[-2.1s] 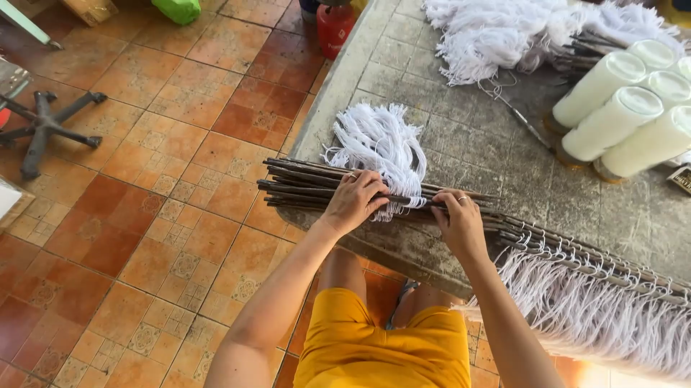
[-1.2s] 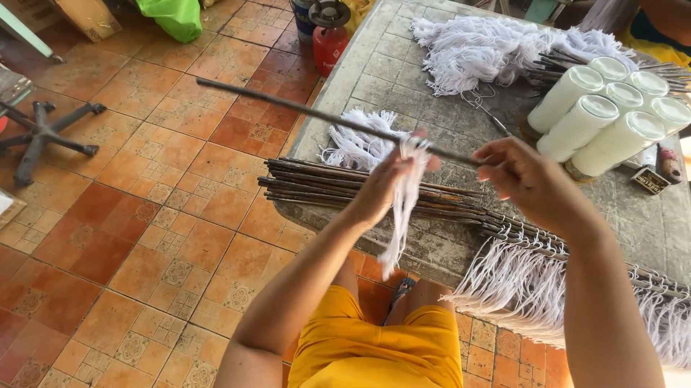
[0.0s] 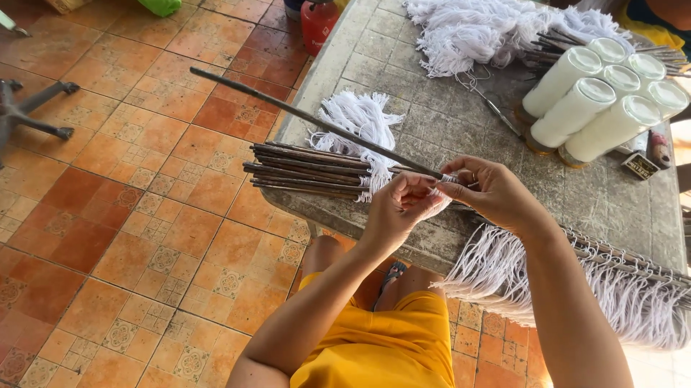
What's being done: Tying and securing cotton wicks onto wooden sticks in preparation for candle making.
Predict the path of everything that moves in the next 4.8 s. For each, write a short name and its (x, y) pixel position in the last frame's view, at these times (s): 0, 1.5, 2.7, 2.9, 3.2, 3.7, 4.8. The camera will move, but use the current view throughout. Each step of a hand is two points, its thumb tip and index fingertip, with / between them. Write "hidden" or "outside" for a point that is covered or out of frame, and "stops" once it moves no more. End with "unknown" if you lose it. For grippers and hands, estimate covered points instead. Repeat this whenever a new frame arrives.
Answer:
wooden stick with white cotton wicks: (333, 127) (340, 143) (334, 145) (331, 132) (330, 128) (334, 130) (357, 131)
left hand: (437, 198)/(430, 183) (422, 200)/(424, 196) (416, 192)/(411, 186) (419, 198)/(413, 188) (412, 194)/(408, 186) (414, 195)/(410, 189) (444, 200)/(447, 201)
right hand: (439, 189)/(439, 178) (441, 203)/(440, 197) (428, 204)/(428, 198) (423, 197)/(425, 188) (427, 197)/(428, 192) (426, 198)/(426, 191) (453, 199)/(451, 195)

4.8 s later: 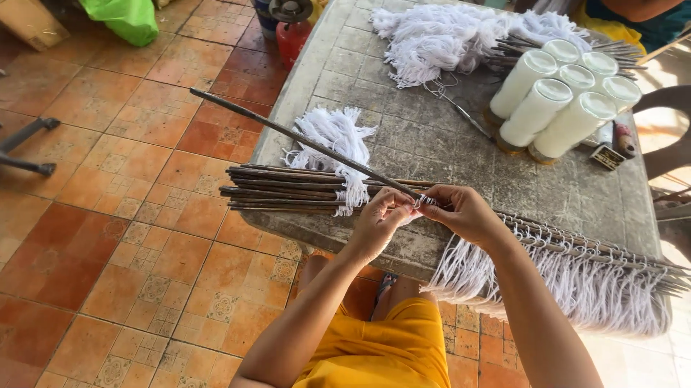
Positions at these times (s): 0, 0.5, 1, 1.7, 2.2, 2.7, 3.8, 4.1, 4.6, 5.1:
wooden stick with white cotton wicks: (320, 148) (352, 152) (336, 159) (339, 169) (342, 169) (359, 174) (381, 185) (382, 182) (376, 146) (331, 163)
left hand: (410, 208)/(414, 209) (413, 199)/(397, 184) (411, 360)/(426, 365) (429, 230)/(420, 224) (434, 242)/(428, 239) (374, 197)/(377, 193) (280, 158)/(292, 145) (290, 165)/(306, 159) (369, 280)/(353, 295) (429, 234)/(433, 227)
right hand: (418, 207)/(417, 202) (445, 218)/(444, 216) (438, 224)/(438, 219) (443, 233)/(442, 230) (441, 228)/(441, 228) (453, 234)/(455, 236) (482, 238)/(483, 235) (483, 236)/(483, 229) (475, 221)/(475, 221) (437, 226)/(440, 227)

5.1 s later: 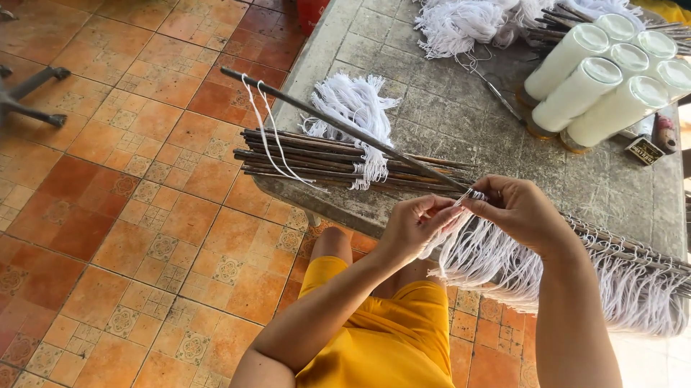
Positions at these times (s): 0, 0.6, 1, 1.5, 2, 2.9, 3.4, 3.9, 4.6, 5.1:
wooden stick with white cotton wicks: (356, 134) (348, 143) (346, 142) (345, 140) (351, 152) (354, 158) (361, 167) (374, 174) (379, 165) (378, 164)
left hand: (456, 217)/(460, 210) (436, 199)/(441, 200) (449, 215)/(448, 216) (447, 208)/(443, 203) (341, 164)/(346, 165) (404, 207)/(406, 193) (347, 171)/(357, 179) (288, 149)/(303, 162) (303, 157)/(303, 140) (303, 161)/(292, 138)
right hand: (464, 209)/(467, 210) (460, 210)/(460, 210) (456, 207)/(455, 206) (448, 207)/(451, 199) (452, 215)/(454, 219) (460, 227)/(461, 226) (467, 235)/(467, 238) (485, 239)/(483, 240) (487, 229)/(488, 231) (487, 228)/(485, 230)

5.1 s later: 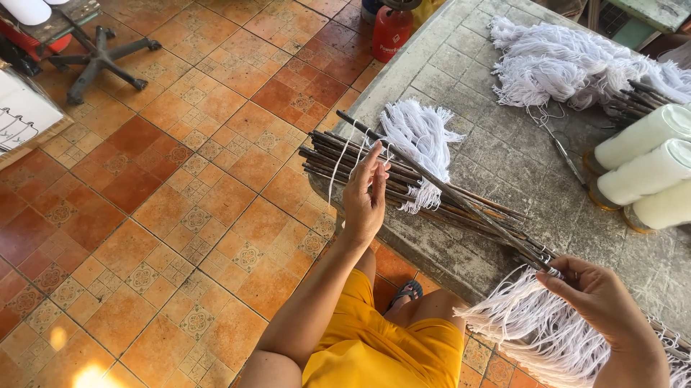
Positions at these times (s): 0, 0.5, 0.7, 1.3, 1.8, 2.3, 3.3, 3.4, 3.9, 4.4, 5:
wooden stick with white cotton wicks: (448, 192) (447, 197) (451, 198) (493, 171) (411, 157) (436, 184) (423, 179) (426, 179) (457, 187) (452, 181) (450, 174)
left hand: (381, 171)/(378, 148) (392, 173)/(385, 167) (383, 170)/(382, 156) (331, 226)/(325, 211) (510, 266)/(514, 256) (441, 201)/(447, 202) (506, 267)/(511, 261) (508, 262)/(510, 258) (418, 172)/(426, 169) (484, 227)/(485, 222) (497, 234)/(500, 237)
right hand: (541, 282)/(538, 283) (544, 285)/(541, 289) (548, 286)/(543, 287) (588, 285)/(584, 283) (519, 265)/(520, 269) (529, 277)/(529, 279) (514, 266)/(513, 268) (515, 264)/(517, 269) (549, 281)/(553, 289) (540, 271)/(538, 269) (533, 263)/(534, 266)

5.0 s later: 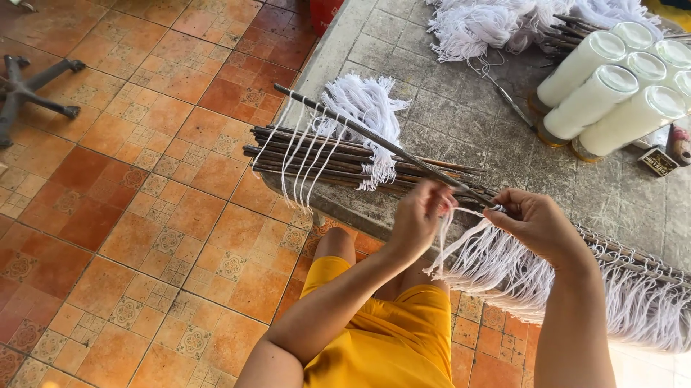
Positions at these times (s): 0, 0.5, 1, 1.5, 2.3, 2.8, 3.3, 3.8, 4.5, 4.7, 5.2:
wooden stick with white cotton wicks: (391, 147) (416, 160) (389, 146) (393, 153) (376, 154) (381, 154) (375, 155) (413, 128) (446, 169) (448, 155) (379, 126)
left hand: (445, 197)/(449, 200) (373, 149)/(381, 148) (479, 227)/(476, 211) (422, 188)/(429, 187) (447, 211)/(452, 213) (382, 174)/(371, 161) (411, 191)/(418, 192) (396, 211)/(405, 207) (348, 142)/(339, 109) (345, 143)/(322, 112) (487, 221)/(486, 212)
right hand: (485, 218)/(487, 220) (513, 232)/(515, 234) (487, 224)/(485, 225) (487, 226)/(487, 229) (475, 222)/(474, 225) (479, 224)/(480, 226) (471, 223)/(473, 226) (536, 215)/(528, 217) (572, 237)/(564, 236) (566, 238)/(556, 229) (498, 219)/(495, 208)

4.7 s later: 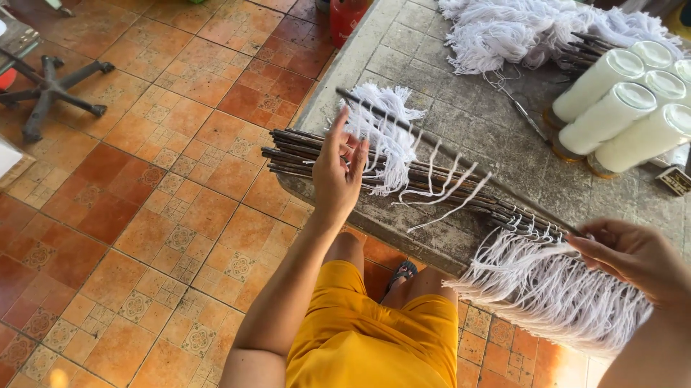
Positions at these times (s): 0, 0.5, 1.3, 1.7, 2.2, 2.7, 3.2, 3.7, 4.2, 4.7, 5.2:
wooden stick with white cotton wicks: (462, 163) (397, 131) (410, 145) (390, 147) (395, 150) (393, 129) (402, 116) (393, 119) (381, 117) (377, 128) (373, 142)
left hand: (364, 145)/(344, 113) (501, 228)/(500, 218) (415, 178)/(412, 169) (479, 221)/(482, 218) (421, 190)/(431, 181) (485, 223)/(484, 219) (474, 216)/(475, 214) (465, 214)/(463, 212) (473, 220)/(469, 214) (426, 190)/(428, 183) (464, 214)/(466, 214)
right hand: (580, 250)/(570, 241) (512, 226)/(508, 215) (509, 227)/(508, 218) (491, 227)/(491, 221) (494, 223)/(499, 213) (495, 221)/(497, 215) (488, 221)/(488, 206) (478, 216)/(482, 212) (481, 216)/(483, 208) (485, 220)/(484, 204) (507, 213)/(489, 208)

